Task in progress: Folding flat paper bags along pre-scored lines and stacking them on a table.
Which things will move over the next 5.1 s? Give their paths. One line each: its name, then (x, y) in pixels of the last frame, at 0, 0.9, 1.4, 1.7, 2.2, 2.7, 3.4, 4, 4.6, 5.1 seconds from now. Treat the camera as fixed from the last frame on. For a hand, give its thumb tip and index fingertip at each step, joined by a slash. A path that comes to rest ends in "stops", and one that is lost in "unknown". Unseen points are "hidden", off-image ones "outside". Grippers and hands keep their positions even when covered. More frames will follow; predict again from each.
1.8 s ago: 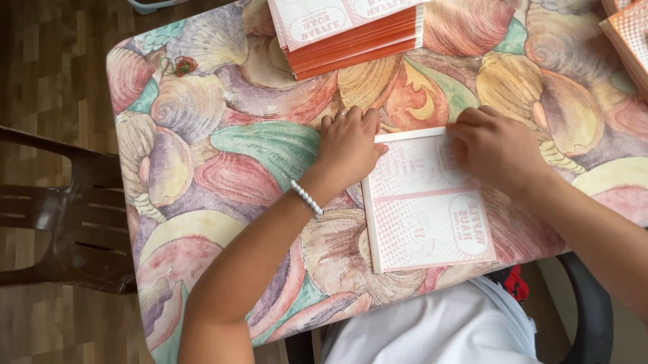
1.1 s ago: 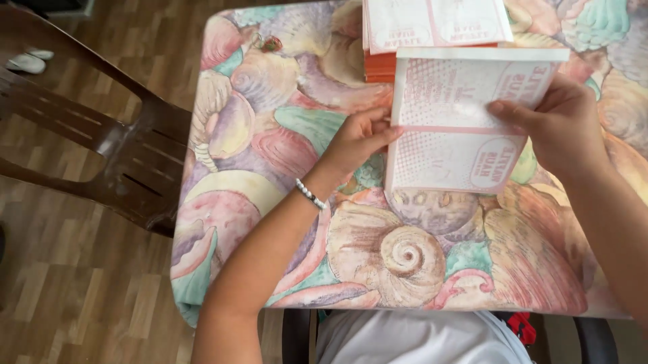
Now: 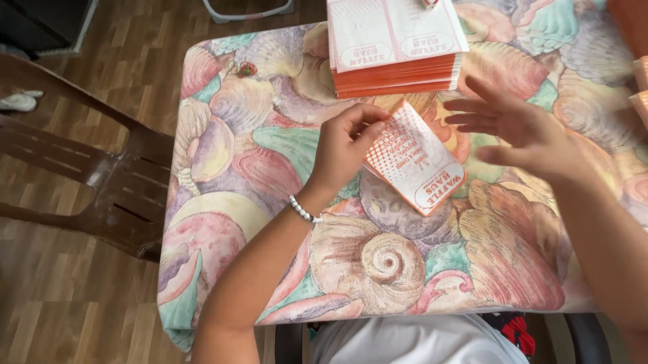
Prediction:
orange and white printed paper bag sheet: (413, 159) (433, 156) (406, 160) (400, 168) (424, 177) (432, 178) (434, 161) (458, 163) (450, 166) (452, 167)
left hand: (383, 126)/(389, 118) (394, 137)/(396, 125) (385, 132)/(386, 124) (380, 130)/(380, 122) (383, 135)/(381, 124) (393, 141)/(390, 134) (383, 151)/(380, 145) (407, 179)/(420, 155) (408, 184)/(419, 143) (410, 186)/(420, 144)
right hand: (477, 157)/(467, 79) (431, 144)/(442, 120) (437, 166)/(462, 139) (430, 171)/(440, 137) (475, 162)/(489, 93) (484, 141)/(494, 129) (385, 175)/(398, 169) (415, 193)/(419, 193) (478, 205)/(460, 197) (489, 216)/(476, 199)

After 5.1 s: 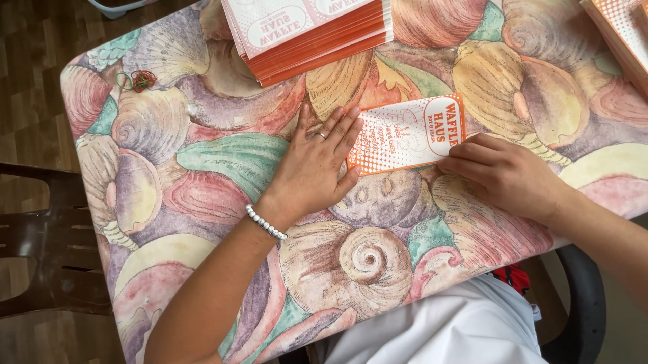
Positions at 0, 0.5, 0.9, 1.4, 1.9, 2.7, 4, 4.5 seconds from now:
orange and white printed paper bag sheet: (306, 14) (306, 14) (306, 14) (306, 14) (306, 14) (306, 14) (306, 14) outside
left hand: (365, 169)/(364, 117) (364, 171)/(363, 119) (353, 173)/(360, 123) (364, 170)/(372, 126) (360, 173)/(371, 127) (383, 124)/(378, 122) (275, 55)/(266, 32) (254, 32)/(254, 29)
right hand: (458, 177)/(439, 163) (431, 159)/(415, 122) (422, 121)/(415, 116) (436, 175)/(426, 161) (391, 126)/(370, 112) (429, 120)/(439, 120) outside (268, 30)/(278, 38)

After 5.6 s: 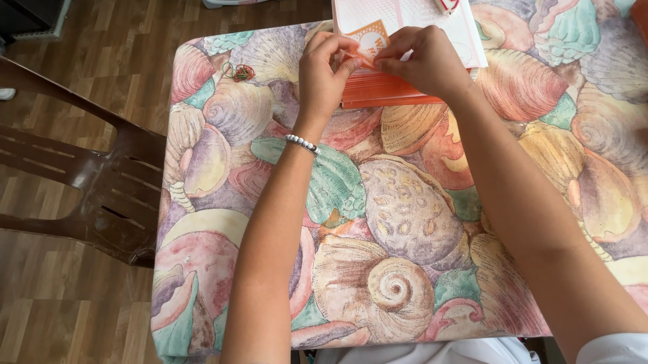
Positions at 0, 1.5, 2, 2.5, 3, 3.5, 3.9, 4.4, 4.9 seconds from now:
orange and white printed paper bag sheet: (407, 28) (401, 41) (381, 15) (405, 19) (466, 116) (466, 123) (461, 129) (457, 135) (457, 134)
small red and white stapler: (447, 5) hidden hidden hidden hidden (476, 18) (476, 18) (476, 18) hidden
left hand: (361, 58)/(357, 47) (353, 67)/(359, 48) (347, 46)/(348, 41) (353, 45)/(354, 31) (381, 119)/(369, 84) (387, 126)/(383, 103) (383, 129)/(371, 99) (378, 129)/(374, 99) (372, 130)/(376, 106)

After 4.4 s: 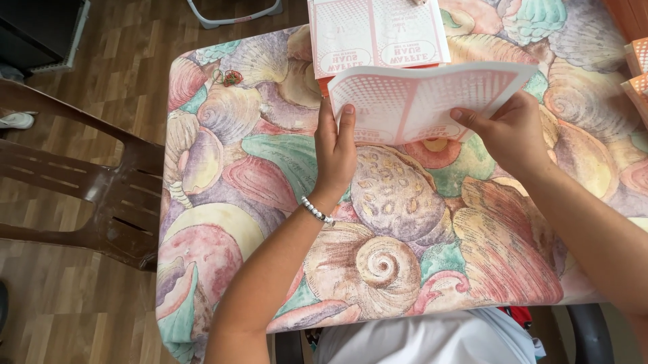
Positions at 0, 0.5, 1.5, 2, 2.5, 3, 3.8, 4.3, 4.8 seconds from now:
orange and white printed paper bag sheet: (415, 103) (417, 102) (436, 222) (428, 210) (428, 205) (428, 205) (431, 208) stops
left hand: (347, 107)/(343, 80) (344, 109)/(347, 88) (341, 171)/(339, 157) (360, 161)/(364, 158) (359, 161)/(363, 164) (361, 160)/(364, 163) (361, 163)/(363, 163) (366, 167)/(378, 164) (378, 165)/(371, 170)
right hand: (454, 112)/(464, 84) (455, 116)/(467, 85) (407, 165)/(411, 168) (410, 159)/(408, 157) (425, 156)/(412, 157) (440, 157)/(419, 153) (476, 159)/(460, 157) (487, 168)/(455, 162) (431, 172)/(410, 159)

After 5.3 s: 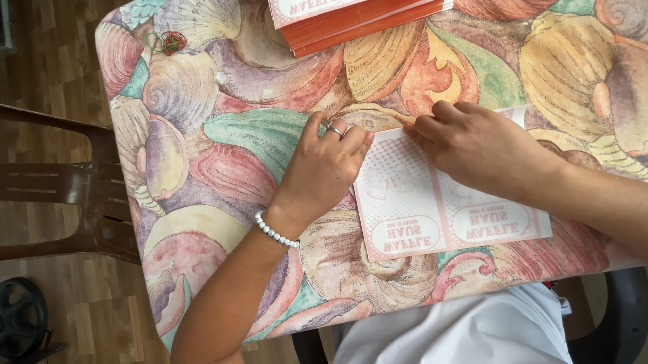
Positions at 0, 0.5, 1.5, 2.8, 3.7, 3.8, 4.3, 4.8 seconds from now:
left hand: (371, 140)/(357, 151) (368, 141)/(362, 146) (382, 166)/(390, 134) (404, 162)/(406, 130) (425, 146)/(439, 117) (423, 140)/(462, 108) (420, 142)/(453, 119) (415, 150)/(430, 126)
right hand: (437, 140)/(410, 124) (441, 140)/(397, 129) (443, 139)/(425, 127) (461, 127)/(469, 135) (506, 121)/(478, 112) (497, 123)/(488, 118) (519, 123)/(500, 114) (486, 128)/(483, 127)

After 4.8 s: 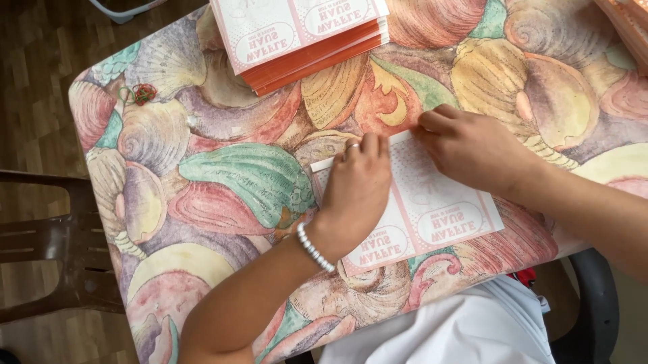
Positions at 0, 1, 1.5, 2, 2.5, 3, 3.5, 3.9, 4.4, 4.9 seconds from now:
orange and white printed paper bag sheet: (403, 193) (397, 195) (404, 190) (405, 127) (409, 167) (385, 211) (388, 211) stops
left hand: (371, 166)/(381, 143) (378, 151)/(372, 148) (416, 151)/(401, 140) (348, 141)/(343, 146) (360, 174)/(356, 173) (312, 188)/(308, 179) (323, 194)/(310, 164) (323, 194)/(312, 162) (323, 194)/(310, 154) (326, 193)/(314, 160)
right hand: (430, 140)/(427, 139) (441, 130)/(445, 139) (517, 69)/(489, 63) (514, 7)/outside (322, 93)/(337, 106) (312, 154)/(308, 148) (320, 153)/(318, 148) (324, 155)/(322, 149) (324, 163)/(324, 160) (357, 161)/(354, 165)

